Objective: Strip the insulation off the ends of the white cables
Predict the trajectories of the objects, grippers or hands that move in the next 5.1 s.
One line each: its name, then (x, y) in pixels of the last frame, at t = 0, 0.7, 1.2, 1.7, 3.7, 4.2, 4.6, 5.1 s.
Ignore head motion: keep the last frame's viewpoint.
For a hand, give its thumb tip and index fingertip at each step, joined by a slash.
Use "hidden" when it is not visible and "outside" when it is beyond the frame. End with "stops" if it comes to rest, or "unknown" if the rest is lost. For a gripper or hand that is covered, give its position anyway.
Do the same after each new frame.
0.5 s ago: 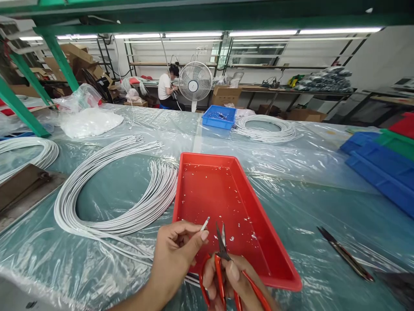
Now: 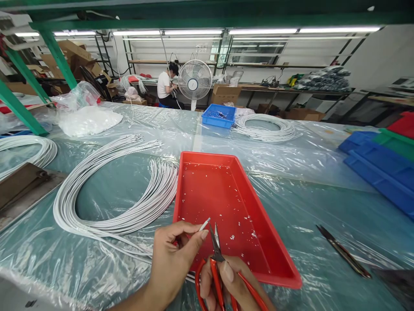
red-handled scissors: (232, 253) (243, 245) (239, 245) (238, 245) hidden hidden hidden (226, 243)
single white cable: (197, 235) (200, 235) (202, 236) (200, 235) hidden (186, 214) (189, 214) (191, 212)

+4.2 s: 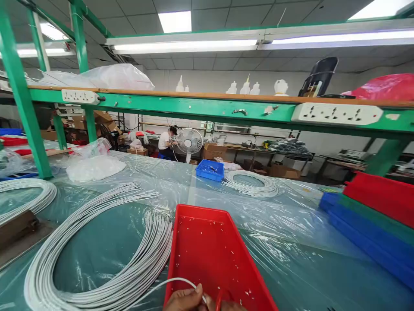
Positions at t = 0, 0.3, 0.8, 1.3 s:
red-handled scissors: hidden hidden outside (230, 308)
single white cable: (184, 280) (188, 280) (190, 276) (190, 272)

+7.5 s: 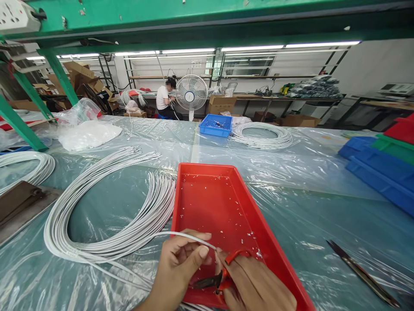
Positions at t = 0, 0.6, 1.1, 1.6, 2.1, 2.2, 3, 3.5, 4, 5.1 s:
red-handled scissors: (221, 276) (218, 279) (226, 283) (238, 252) (241, 275) (233, 275) (247, 256) (238, 272) (224, 218) (242, 283)
single white cable: (193, 238) (187, 249) (187, 232) (188, 230) (191, 236) (191, 239) (195, 244) (191, 242) (179, 219) (180, 249)
left hand: (209, 247)/(212, 240) (202, 250)/(208, 249) (203, 234)/(199, 244) (201, 233)/(200, 244) (206, 238)/(204, 249) (208, 241)/(207, 256) (210, 241)/(218, 252) (204, 241)/(205, 260) (169, 231)/(181, 244) (192, 251)/(193, 250)
right hand: (234, 271)/(218, 258) (234, 273)/(216, 260) (219, 269)/(210, 266) (236, 240)/(229, 233) (237, 262)/(217, 252) (246, 266)/(216, 258) (221, 249)/(220, 249) (217, 265)/(215, 261) (202, 213)/(204, 217) (217, 282)/(216, 271)

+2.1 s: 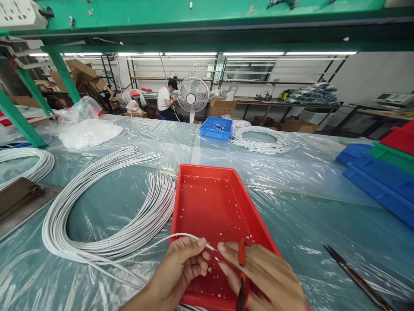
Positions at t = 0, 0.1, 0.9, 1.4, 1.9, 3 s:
red-handled scissors: (243, 276) (235, 277) (247, 258) (239, 274) (226, 220) (243, 285)
single white cable: (192, 237) (192, 240) (196, 245) (192, 243) (180, 220) (182, 250)
left hand: (207, 240)/(205, 251) (209, 243)/(208, 257) (211, 242)/(219, 254) (206, 243)/(206, 262) (170, 232)/(182, 245) (194, 252)/(194, 251)
right hand: (238, 263)/(219, 253) (247, 268)/(217, 259) (222, 251)/(221, 251) (218, 266)/(216, 262) (204, 214)/(206, 219) (218, 283)/(217, 272)

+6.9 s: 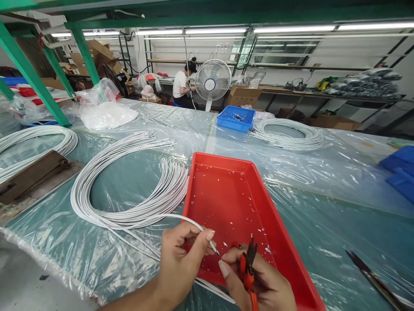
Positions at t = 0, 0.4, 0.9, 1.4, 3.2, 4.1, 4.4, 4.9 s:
red-handled scissors: (249, 275) (244, 271) (237, 277) (244, 273) hidden (246, 275) (235, 276) (235, 274)
single white cable: (195, 225) (198, 231) (198, 234) (199, 233) (198, 224) (201, 234) (200, 238) (199, 238)
left hand: (211, 230)/(211, 249) (211, 237)/(212, 248) (215, 240)/(217, 251) (214, 236)/(215, 250) (210, 222)/(210, 241) (210, 230)/(216, 241) (211, 240)/(218, 253) (216, 243)/(218, 253)

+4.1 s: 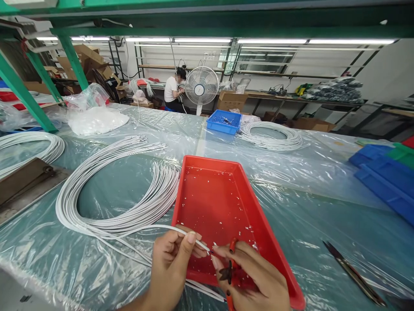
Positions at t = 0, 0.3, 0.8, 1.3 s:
red-handled scissors: (230, 271) (220, 274) (221, 272) (232, 273)
left hand: (196, 231)/(202, 241) (198, 240)/(204, 253) (201, 243)/(204, 253) (199, 239)/(201, 249)
right hand: (223, 261)/(216, 254) (220, 265)/(211, 265) (217, 272)/(211, 276) (212, 259)/(210, 266)

